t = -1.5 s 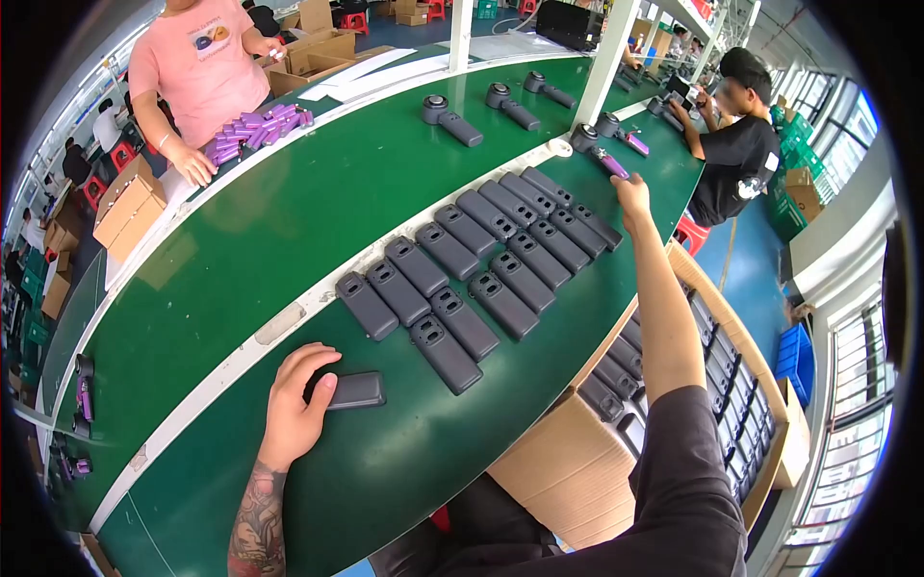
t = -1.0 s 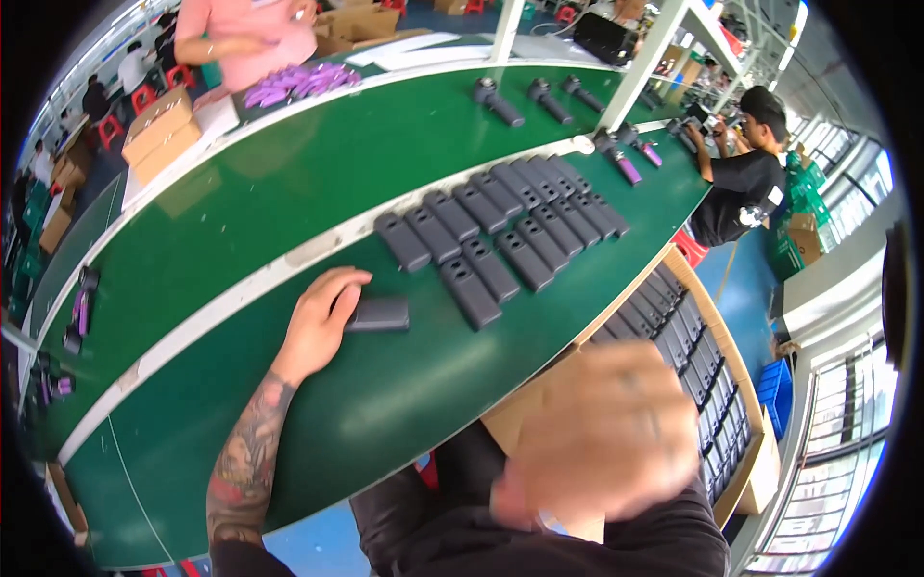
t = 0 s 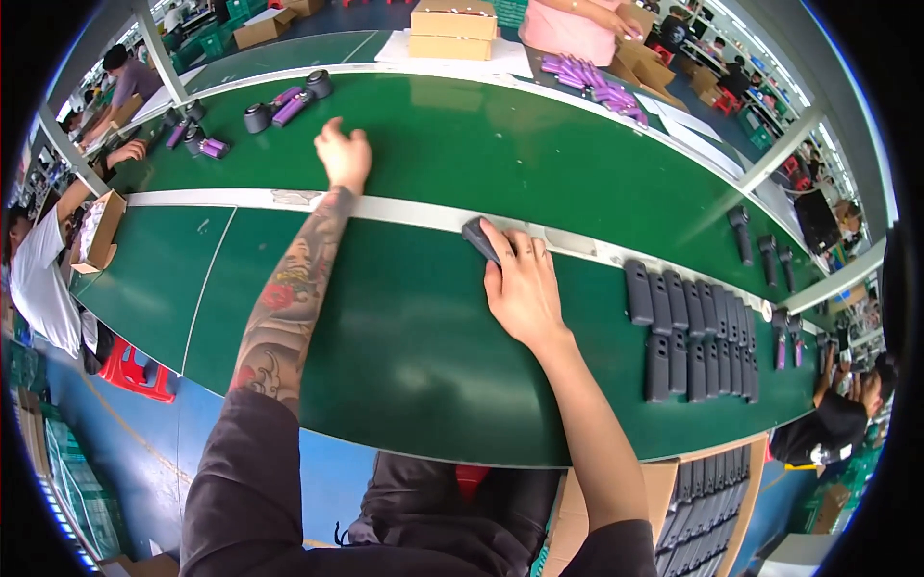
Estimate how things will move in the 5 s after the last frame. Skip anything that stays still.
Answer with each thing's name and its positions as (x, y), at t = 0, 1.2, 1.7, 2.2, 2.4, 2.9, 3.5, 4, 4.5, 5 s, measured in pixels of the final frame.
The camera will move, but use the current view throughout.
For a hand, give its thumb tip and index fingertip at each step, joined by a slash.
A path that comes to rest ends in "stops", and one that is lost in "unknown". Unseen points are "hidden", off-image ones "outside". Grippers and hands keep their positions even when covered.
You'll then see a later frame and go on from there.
handheld fan body: (303, 98) (550, 205) (575, 214) (572, 217) (570, 218) (577, 225) (568, 232) (620, 168) stops
handheld fan body: (270, 110) (270, 110) (270, 110) (270, 110) (270, 110) (270, 110) (270, 110) (270, 110) (270, 110) (364, 91)
dark gray handle cover: (485, 242) (589, 237) (569, 247) (564, 245) (562, 244) (563, 252) (566, 258) (625, 183) stops
dark gray handle cover: (638, 293) (638, 293) (638, 293) (638, 293) (638, 293) (638, 293) (638, 293) (650, 313) (578, 256) (550, 245)
left hand: (355, 134)/(340, 120) (548, 196)/(563, 205) (564, 219)/(579, 214) (566, 245)/(579, 211) (572, 256)/(585, 213) (579, 252)/(584, 223) (534, 199)/(551, 204) (531, 200)/(545, 203) (457, 150)/(442, 123) (355, 103)/(328, 103)
right hand: (498, 266)/(491, 226) (588, 259)/(601, 230) (569, 262)/(587, 225) (558, 265)/(580, 224) (564, 268)/(589, 223) (573, 260)/(582, 228) (589, 247)/(574, 244) (615, 266)/(635, 244) (568, 276)/(582, 250) (546, 266)/(559, 240)

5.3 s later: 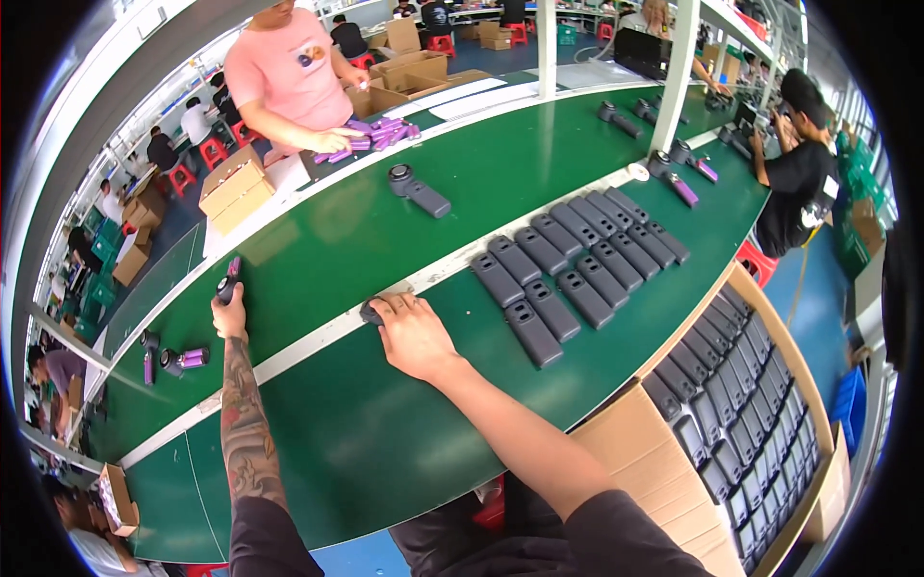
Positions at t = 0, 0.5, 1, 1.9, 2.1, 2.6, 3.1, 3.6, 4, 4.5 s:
handheld fan body: (230, 281) (339, 301) (322, 304) (351, 288) (363, 277) (549, 179) stops
dark gray handle cover: (374, 312) (397, 289) (369, 308) (375, 300) (385, 294) (559, 188) stops
left hand: (242, 280)/(231, 294) (300, 272)/(332, 264) (332, 272)/(359, 259) (405, 306)/(397, 277) (385, 291)/(389, 279) (358, 286)/(372, 277) (359, 288)/(372, 284) (349, 291)/(362, 291) stops
right hand: (385, 327)/(379, 303) (401, 300)/(401, 275) (393, 318)/(385, 295) (407, 318)/(383, 277) (399, 310)/(391, 278) (443, 271)/(445, 253) (682, 275)/(668, 259) (723, 298)/(728, 294) (738, 305)/(744, 296) (717, 310)/(715, 301)

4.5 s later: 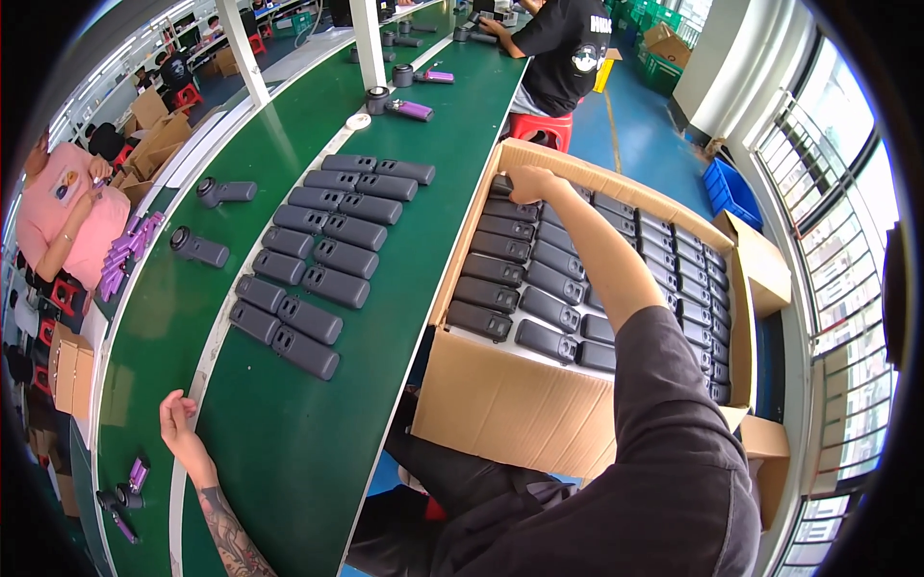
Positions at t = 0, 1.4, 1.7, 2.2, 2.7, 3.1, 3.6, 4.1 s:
stack of dark gray handle covers: (502, 186) (503, 202) (502, 204) (503, 213) (499, 218) (499, 216) (496, 235) (505, 220)
right hand: (514, 198)/(509, 191) (519, 218)/(519, 201) (519, 219)/(520, 201) (515, 231)/(513, 210) (509, 241)/(517, 217) (510, 239)/(511, 210) (512, 252)/(505, 227) (524, 236)/(511, 210)

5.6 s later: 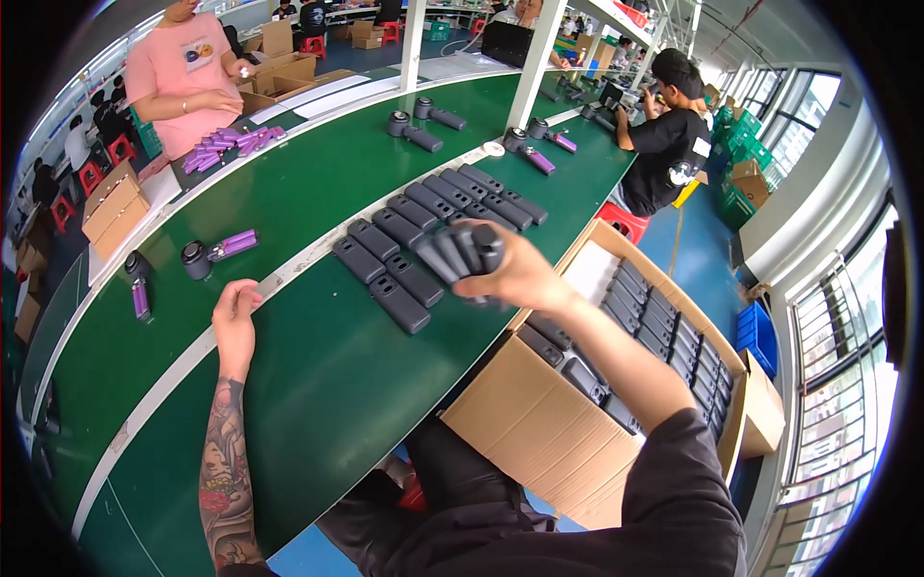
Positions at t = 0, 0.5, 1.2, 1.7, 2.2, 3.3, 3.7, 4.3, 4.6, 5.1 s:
handheld fan body: (217, 252) (217, 252) (217, 252) (217, 252) (251, 221) (221, 258) (229, 258) (245, 248) (254, 238) (271, 239)
stack of dark gray handle covers: (459, 252) (287, 323) (278, 350) (269, 368) stops
dark gray handle cover: hidden hidden (253, 306) (251, 305) (258, 248) (220, 281) (232, 279) (254, 262) (269, 251) (273, 247)
dark gray handle cover: hidden hidden (325, 319) (312, 332) stops
left hand: (243, 296)/(252, 289) (284, 371)/(254, 330) (283, 368)/(266, 335) (231, 324)/(218, 304) (244, 238)/(227, 227) (199, 237)/(228, 223) (250, 249)/(229, 214) (300, 283)/(293, 253) (286, 279)/(282, 252) (246, 227)/(211, 229)
right hand: (462, 291)/(457, 236) (292, 338)/(302, 297) (291, 313)/(307, 269) (292, 288)/(302, 257) (320, 245)/(305, 234) (278, 297)/(259, 260) (276, 298)/(263, 264) (286, 287)/(274, 239) (290, 280)/(284, 242) (296, 267)/(285, 280)

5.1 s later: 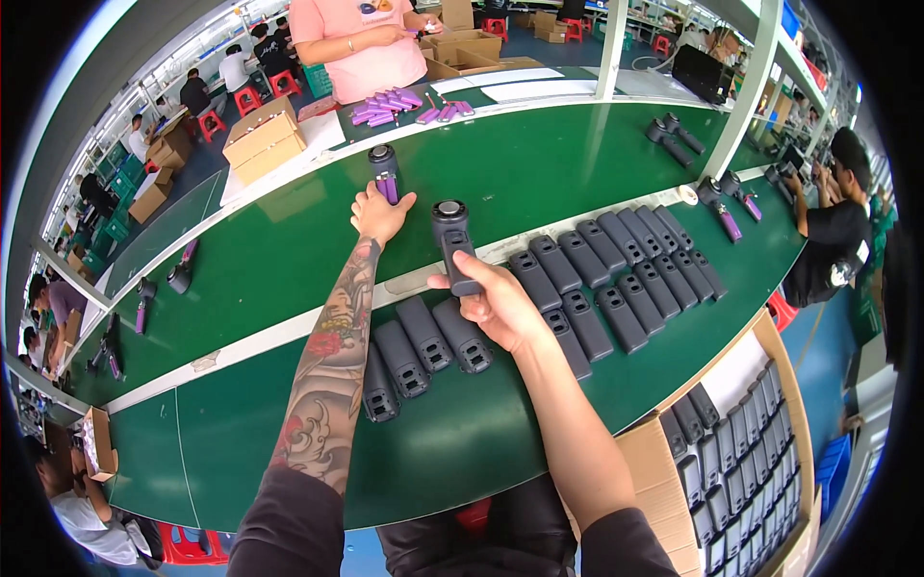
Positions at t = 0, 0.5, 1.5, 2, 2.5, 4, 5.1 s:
handheld fan body: (456, 245) (568, 165) stops
handheld fan body: (384, 173) (376, 196) (372, 240) (358, 237) (392, 241) (405, 245) (421, 280)
dark gray handle cover: (461, 263) (577, 177) stops
dark gray handle cover: (462, 336) (458, 340) (449, 264) (451, 255) (443, 252) (423, 270) (433, 304)
left hand: (411, 196)/(371, 187) (377, 219)/(377, 221) (363, 222)/(388, 217) (350, 226)/(375, 215) (385, 236)/(410, 227) (437, 263)/(438, 245) (286, 255)/(266, 248)
right hand: (463, 266)/(446, 274) (444, 293)/(456, 255) (471, 251)/(479, 228) (465, 268)/(456, 245) (468, 257)/(460, 224) (436, 283)/(436, 239) (443, 272)/(433, 276)

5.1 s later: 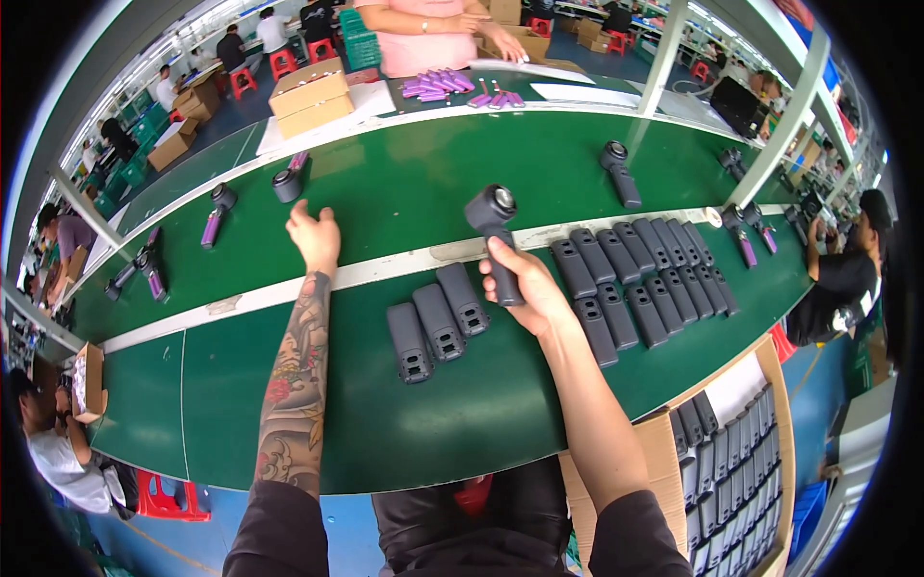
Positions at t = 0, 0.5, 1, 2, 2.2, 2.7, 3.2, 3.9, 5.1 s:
handheld fan body: (497, 242) (517, 162) stops
handheld fan body: (290, 177) (300, 171) (325, 169) (452, 224) (448, 219) (468, 224) (469, 215) (477, 232) (494, 169)
handheld fan with purple batteries: (217, 215) (217, 215) (217, 215) (217, 215) (217, 215) (217, 215) (217, 215) (217, 215) (303, 180)
dark gray handle cover: (504, 267) (522, 175) stops
dark gray handle cover: (462, 299) (462, 299) (471, 268) (484, 229) (471, 248) (482, 248) (484, 244) (491, 252) (498, 183)
left hand: (322, 212)/(302, 203) (297, 184)/(265, 188) (309, 180)/(307, 184) (419, 190)/(448, 193) (432, 199)/(452, 195) (473, 242)/(474, 197) (489, 258)/(488, 219) (336, 214)/(345, 203) (302, 195)/(285, 193)
right hand: (494, 246)/(481, 250) (481, 258)/(483, 238) (466, 286)/(476, 253) (488, 254)/(498, 221) (473, 266)/(479, 230) (474, 271)/(483, 230) (478, 271)/(483, 221) (505, 244)/(474, 244) (445, 286)/(447, 256)

